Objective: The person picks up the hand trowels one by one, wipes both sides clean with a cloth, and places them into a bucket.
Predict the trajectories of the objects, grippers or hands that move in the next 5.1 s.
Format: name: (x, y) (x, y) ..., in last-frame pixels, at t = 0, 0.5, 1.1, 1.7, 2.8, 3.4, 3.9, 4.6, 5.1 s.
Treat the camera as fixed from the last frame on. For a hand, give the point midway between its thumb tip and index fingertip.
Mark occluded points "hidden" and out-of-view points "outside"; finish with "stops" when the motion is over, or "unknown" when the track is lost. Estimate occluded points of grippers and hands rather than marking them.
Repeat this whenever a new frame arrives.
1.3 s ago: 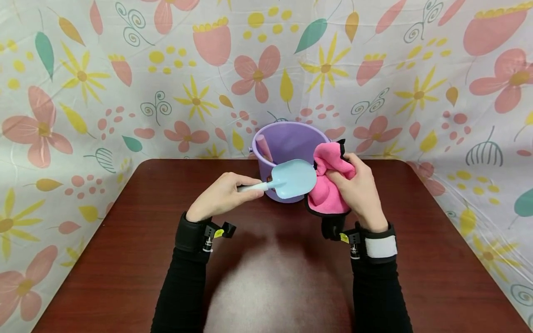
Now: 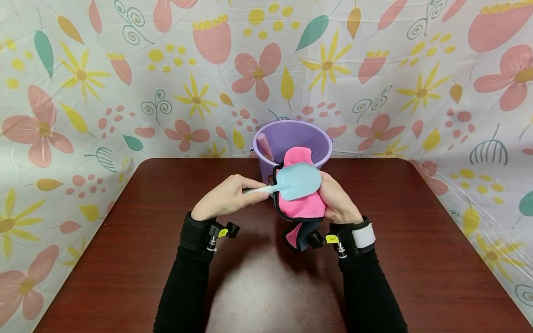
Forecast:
light blue hand trowel: (284, 186) (280, 187) (280, 188) (287, 190) (284, 194) (274, 176) (282, 172) (280, 180) (277, 183)
pink cloth with black trim: (300, 199) (316, 189) (328, 184) (302, 199) (316, 183) (323, 190) (298, 206) (300, 202) (314, 196)
left hand: (277, 197) (272, 199) (272, 198) (278, 200) (275, 203) (266, 186) (275, 185) (273, 193) (270, 196)
right hand: (307, 173) (320, 168) (338, 162) (309, 171) (322, 163) (329, 167) (307, 184) (307, 169) (321, 169)

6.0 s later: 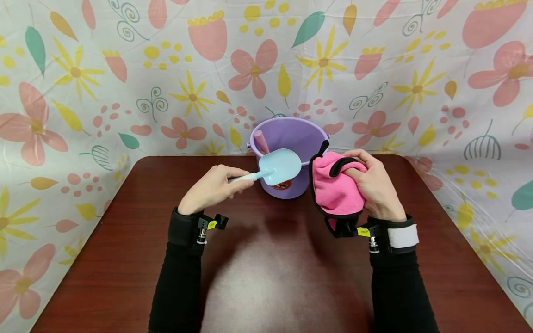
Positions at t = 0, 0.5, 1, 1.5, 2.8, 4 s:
light blue hand trowel: (267, 171) (265, 154) (274, 147) (281, 151) (282, 159) hidden
pink cloth with black trim: (337, 189) (359, 191) (373, 199) (376, 209) (370, 217) (360, 217)
left hand: (261, 183) (256, 167) (268, 153) (275, 154) (287, 152) (295, 159)
right hand: (348, 161) (367, 164) (378, 174) (380, 187) (375, 197) (367, 200)

